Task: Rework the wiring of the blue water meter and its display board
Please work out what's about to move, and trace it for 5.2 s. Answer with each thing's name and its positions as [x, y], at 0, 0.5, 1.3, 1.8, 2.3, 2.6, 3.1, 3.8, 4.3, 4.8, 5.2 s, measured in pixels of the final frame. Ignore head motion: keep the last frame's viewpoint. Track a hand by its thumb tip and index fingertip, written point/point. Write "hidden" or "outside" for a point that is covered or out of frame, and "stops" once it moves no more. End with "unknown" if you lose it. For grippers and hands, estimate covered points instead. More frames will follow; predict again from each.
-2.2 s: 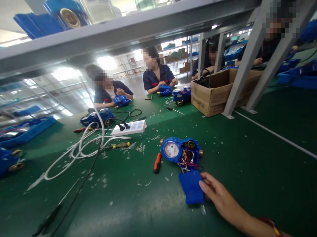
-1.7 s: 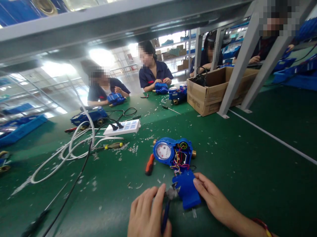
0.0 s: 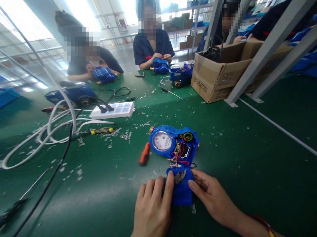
blue-handled cutting pliers: [175, 182] [168, 189] [173, 203] [169, 200] [170, 195] [166, 201] [166, 199] [169, 197] [172, 197] [174, 192] [150, 201]
left hand: [164, 193]/[172, 174] [161, 199]/[172, 176] [161, 228]/[172, 187] [154, 230]/[170, 190] [155, 222]/[170, 193] [157, 220]/[172, 193] [166, 215]/[176, 197] [158, 217]/[169, 183] [157, 219]/[169, 187] [159, 215]/[172, 185] [141, 217]/[153, 188]
right hand: [190, 182]/[181, 173] [190, 181]/[187, 181] [193, 187]/[185, 177] [192, 188]/[184, 176] [192, 187]/[185, 176] [192, 186]/[184, 175] [192, 186]/[184, 174] [192, 185]/[185, 174] [194, 187]/[184, 175] [193, 187]/[184, 175] [193, 183]/[188, 179]

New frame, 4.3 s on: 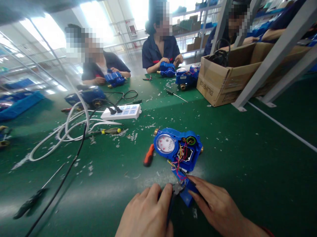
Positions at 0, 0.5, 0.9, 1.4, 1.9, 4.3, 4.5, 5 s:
blue-handled cutting pliers: [173, 198] [175, 193] [152, 201] [144, 186] [144, 186] [156, 211] [139, 211] [81, 209]
display board in blue cover: [185, 189] [185, 189] [188, 188] [191, 187] [190, 188] [189, 192] [190, 193] [197, 190]
left hand: [158, 218]/[171, 189] [161, 215]/[174, 187] [143, 215]/[156, 188] [186, 178]/[191, 177] [188, 170]/[188, 177] [152, 236]/[140, 201] unknown
right hand: [196, 191]/[186, 178] [195, 190]/[186, 178] [195, 187]/[190, 182] [194, 185]/[187, 175] [196, 188]/[185, 178] [196, 184]/[191, 174] [196, 184]/[189, 174] [199, 182]/[192, 176]

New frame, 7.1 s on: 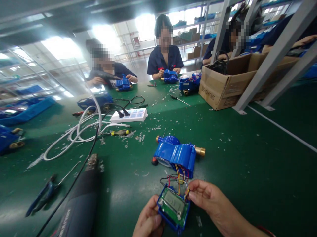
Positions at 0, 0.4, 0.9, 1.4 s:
display board in blue cover: [173, 206] [171, 187] [168, 186] [168, 185]
left hand: [159, 216]/[165, 205] [175, 211]/[173, 195] [168, 201]/[175, 194] [166, 198]/[173, 190]
right hand: [189, 192]/[188, 191] [184, 188]/[185, 188] [183, 184]/[173, 173] [180, 192]/[183, 191]

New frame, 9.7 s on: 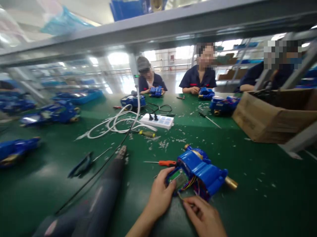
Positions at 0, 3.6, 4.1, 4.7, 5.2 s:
grey heat gun: [103, 201] hidden hidden [109, 193] [102, 194]
right hand: [183, 205]/[181, 207] [197, 214]/[193, 213] [196, 215]/[193, 214] stops

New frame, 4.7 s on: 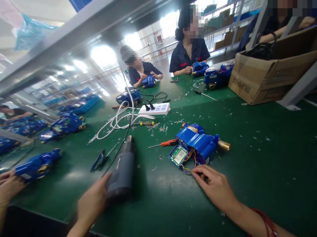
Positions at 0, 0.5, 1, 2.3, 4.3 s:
left hand: [106, 186]/[109, 175] [109, 184]/[110, 177] [147, 199]/[150, 193] [182, 172]/[185, 175] unknown

